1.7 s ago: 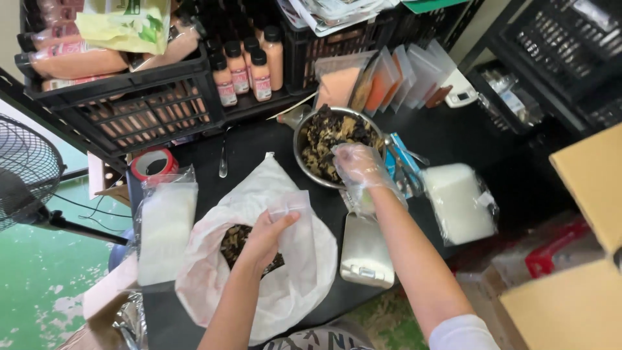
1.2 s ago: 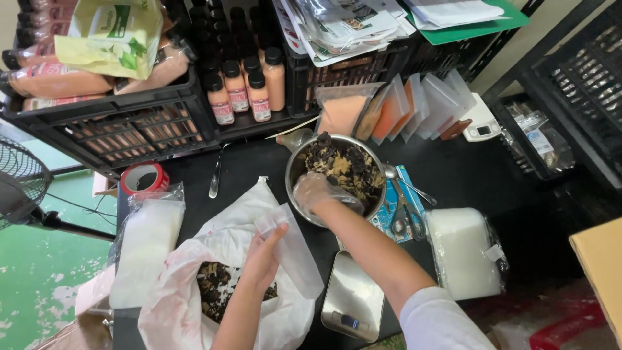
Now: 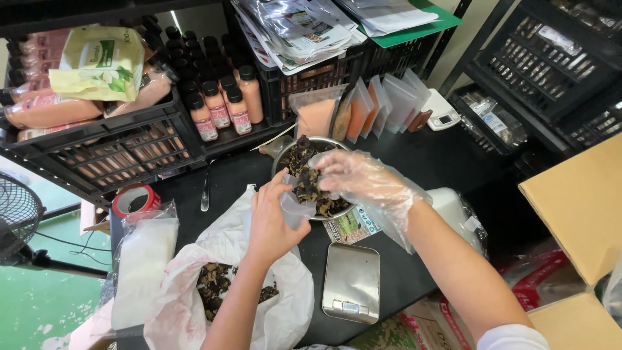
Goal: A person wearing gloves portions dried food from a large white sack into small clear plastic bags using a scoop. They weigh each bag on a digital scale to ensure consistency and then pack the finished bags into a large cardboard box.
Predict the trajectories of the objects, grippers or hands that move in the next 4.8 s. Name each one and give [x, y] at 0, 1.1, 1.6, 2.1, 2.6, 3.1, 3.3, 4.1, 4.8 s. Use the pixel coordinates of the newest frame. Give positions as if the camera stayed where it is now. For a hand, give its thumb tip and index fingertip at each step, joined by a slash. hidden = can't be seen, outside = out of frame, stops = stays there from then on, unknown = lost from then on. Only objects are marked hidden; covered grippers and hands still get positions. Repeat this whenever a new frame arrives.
clear plastic zip pouch: [295, 208] [307, 294] [319, 320] [315, 323] [313, 263] [308, 241] [305, 247] [234, 210] [258, 192]
tan dried mushroom clump: [311, 181] [314, 241] [325, 315] [320, 325] [308, 275] [291, 232] [286, 239] [211, 222] [237, 201]
left hand: [303, 219]/[291, 190] [296, 258]/[335, 226] [313, 276]/[350, 264] [308, 267]/[341, 261] [264, 248]/[303, 241] [295, 237]/[269, 216] [293, 248]/[280, 222] [217, 222]/[213, 215] [242, 198]/[228, 192]
right hand: [319, 185]/[314, 169] [324, 244]/[310, 239] [323, 266]/[329, 268] [323, 286]/[322, 291] [339, 249]/[338, 256] [343, 273]/[304, 229] [326, 279]/[304, 267] [293, 193]/[288, 194] [311, 166]/[311, 164]

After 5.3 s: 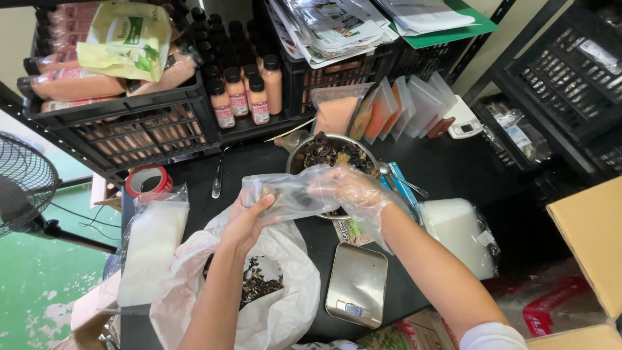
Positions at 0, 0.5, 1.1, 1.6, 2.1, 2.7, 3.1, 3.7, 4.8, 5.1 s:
clear plastic zip pouch: [287, 196] [287, 198] [287, 198] [288, 203] [292, 201] [302, 190] [292, 180] [293, 186] [298, 191] [299, 193]
tan dried mushroom clump: [266, 193] [267, 192] [268, 193] [268, 195] [271, 192] [281, 187] [270, 184] [273, 186] [275, 185] [279, 185]
black dried mushroom clump: [323, 192] [305, 205] [293, 208] [308, 215] [315, 212] [324, 192] [345, 164] [323, 188] [300, 196] [300, 199]
left hand: [275, 199]/[262, 182] [276, 197]/[262, 182] [271, 199]/[260, 186] [270, 200]/[260, 185] [277, 201]/[249, 183] [283, 191]/[270, 176] [268, 183]/[258, 170] [271, 186]/[263, 170] [278, 190]/[271, 172] [282, 190]/[274, 173]
right hand: [314, 196]/[306, 189] [320, 193]/[313, 193] [310, 202]/[301, 199] [308, 209]/[302, 200] [327, 213]/[324, 212] [314, 201]/[311, 181] [345, 165]/[357, 161] [320, 188]/[320, 177] [313, 189]/[310, 176] [313, 198]/[308, 194]

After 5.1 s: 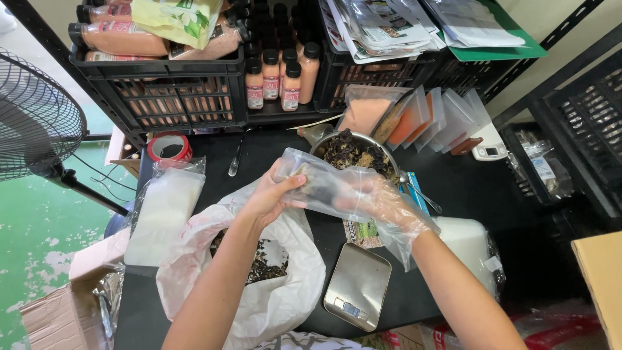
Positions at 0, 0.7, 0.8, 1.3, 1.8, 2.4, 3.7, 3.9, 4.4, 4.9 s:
clear plastic zip pouch: [321, 186] [322, 185] [324, 187] [309, 183] [265, 160] [251, 174] [298, 163] [298, 163] [299, 164] [297, 169]
tan dried mushroom clump: [302, 174] [301, 175] [304, 176] [292, 170] [245, 151] [231, 163] [274, 149] [275, 150] [277, 151] [274, 156]
black dried mushroom clump: [325, 192] [323, 187] [325, 189] [312, 186] [267, 169] [250, 179] [294, 168] [295, 170] [297, 171] [296, 176]
dark dried mushroom pieces: hidden hidden hidden hidden hidden hidden [346, 192] [346, 188] [340, 184] [333, 184]
left hand: [306, 179]/[299, 162] [306, 181]/[298, 167] [307, 182]/[299, 167] [309, 179]/[294, 168] [262, 151]/[249, 152] [241, 160]/[240, 162] [289, 150]/[282, 149] [290, 151]/[283, 150] [292, 153]/[283, 151] [290, 162]/[282, 156]
right hand: [338, 193]/[332, 187] [344, 190]/[338, 196] [345, 194]/[343, 198] [327, 188]/[317, 189] [346, 160]/[342, 152] [319, 178]/[318, 180] [358, 199]/[342, 185] [351, 197]/[341, 174] [332, 194]/[340, 169] [319, 190]/[322, 174]

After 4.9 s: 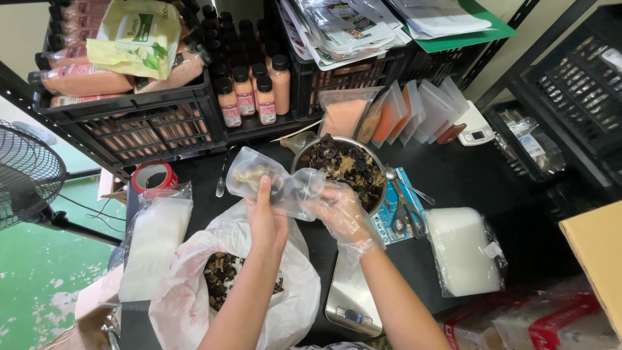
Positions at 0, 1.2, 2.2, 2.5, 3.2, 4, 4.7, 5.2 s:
clear plastic zip pouch: [275, 185] [300, 192] [303, 202] [315, 209] [367, 268] [368, 285] [349, 285] [365, 294]
tan dried mushroom clump: [250, 175] [277, 190] [275, 201] [290, 208] hidden hidden hidden hidden
black dried mushroom clump: [275, 192] [301, 199] [300, 209] [316, 221] hidden hidden hidden hidden
dark dried mushroom pieces: [309, 197] [329, 196] [315, 192] [330, 199] hidden hidden hidden hidden
left hand: [266, 179]/[259, 174] [271, 195]/[266, 173] [280, 208]/[270, 187] [292, 216]/[283, 192] [329, 271]/[323, 248] [335, 289]/[342, 277] [261, 271]/[265, 269] [237, 288]/[240, 285]
right hand: [294, 205]/[297, 188] [330, 191]/[328, 188] [338, 199]/[329, 196] [351, 210]/[340, 210] [383, 283]/[383, 285] [404, 304]/[397, 307] [325, 309]/[315, 300] [288, 265]/[291, 263]

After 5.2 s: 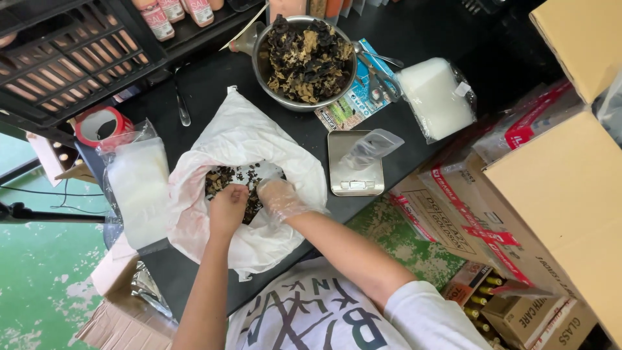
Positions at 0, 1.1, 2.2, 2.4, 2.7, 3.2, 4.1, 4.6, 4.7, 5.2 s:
left hand: [245, 192]/[246, 189] [247, 182]/[251, 176] [234, 196]/[237, 191] [236, 193]/[239, 188] [236, 193]/[240, 188] [239, 193]/[243, 188] [240, 192]/[244, 187] [252, 188]/[255, 188] [270, 180]/[273, 183] [368, 145]/[370, 143]
right hand: [282, 174]/[284, 172] [388, 140]/[384, 125] [248, 190]/[248, 181] [259, 184]/[260, 169] [362, 139]/[365, 125] [384, 133]/[387, 121] [334, 161]/[324, 146] [312, 167]/[303, 161] [347, 149]/[342, 125] [377, 130]/[374, 130]

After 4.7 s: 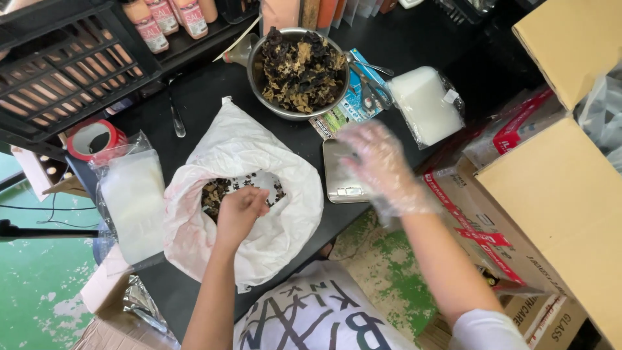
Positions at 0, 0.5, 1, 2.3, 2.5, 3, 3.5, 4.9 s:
clear plastic zip pouch: [362, 160] [357, 172] [369, 178] [407, 122] stops
left hand: [265, 193]/[268, 196] [359, 156]/[361, 153] [376, 149]/[381, 147] [329, 141]/[329, 139] [333, 140]/[336, 139] [268, 121]/[271, 112] [146, 188]/[151, 199] [146, 216]/[148, 216]
right hand: [340, 160]/[334, 138] [368, 142]/[365, 142] [383, 142]/[379, 144] [371, 152]/[366, 149] [350, 161]/[346, 157] [290, 169]/[286, 165] [241, 209]/[242, 208] [211, 221]/[209, 218]

